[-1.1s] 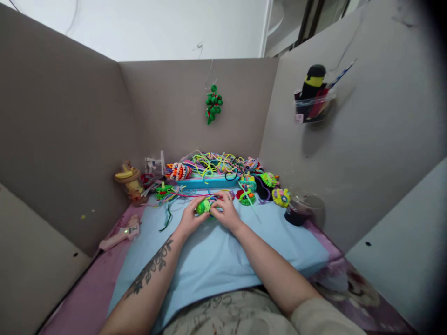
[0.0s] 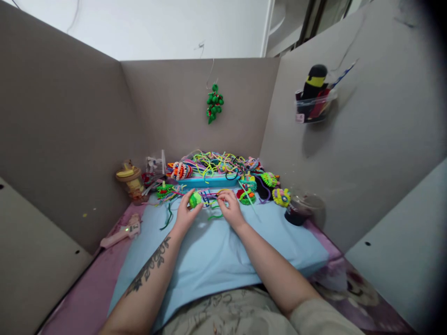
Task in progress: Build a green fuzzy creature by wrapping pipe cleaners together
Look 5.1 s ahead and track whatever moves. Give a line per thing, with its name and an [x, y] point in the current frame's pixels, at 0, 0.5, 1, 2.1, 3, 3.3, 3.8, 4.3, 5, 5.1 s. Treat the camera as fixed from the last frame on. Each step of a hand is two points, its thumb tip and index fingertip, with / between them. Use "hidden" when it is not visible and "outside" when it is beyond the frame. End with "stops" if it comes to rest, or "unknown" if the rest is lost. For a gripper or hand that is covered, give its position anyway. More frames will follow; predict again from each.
green fuzzy pipe cleaner creature: [196, 199] [187, 199] [201, 206] [205, 209] [205, 208] [206, 210] stops
left hand: [202, 204]/[195, 190] [194, 199]/[188, 192] [207, 212]/[204, 195] [209, 215]/[209, 202] [209, 213]/[210, 201] [207, 209]/[210, 208] [205, 209]/[208, 211] [207, 210]/[210, 208] [207, 210]/[209, 212] [207, 211]/[209, 212]
right hand: [218, 200]/[215, 199] [212, 218]/[211, 218] [222, 200]/[219, 202] [214, 206]/[211, 208] [214, 209]/[213, 209] stops

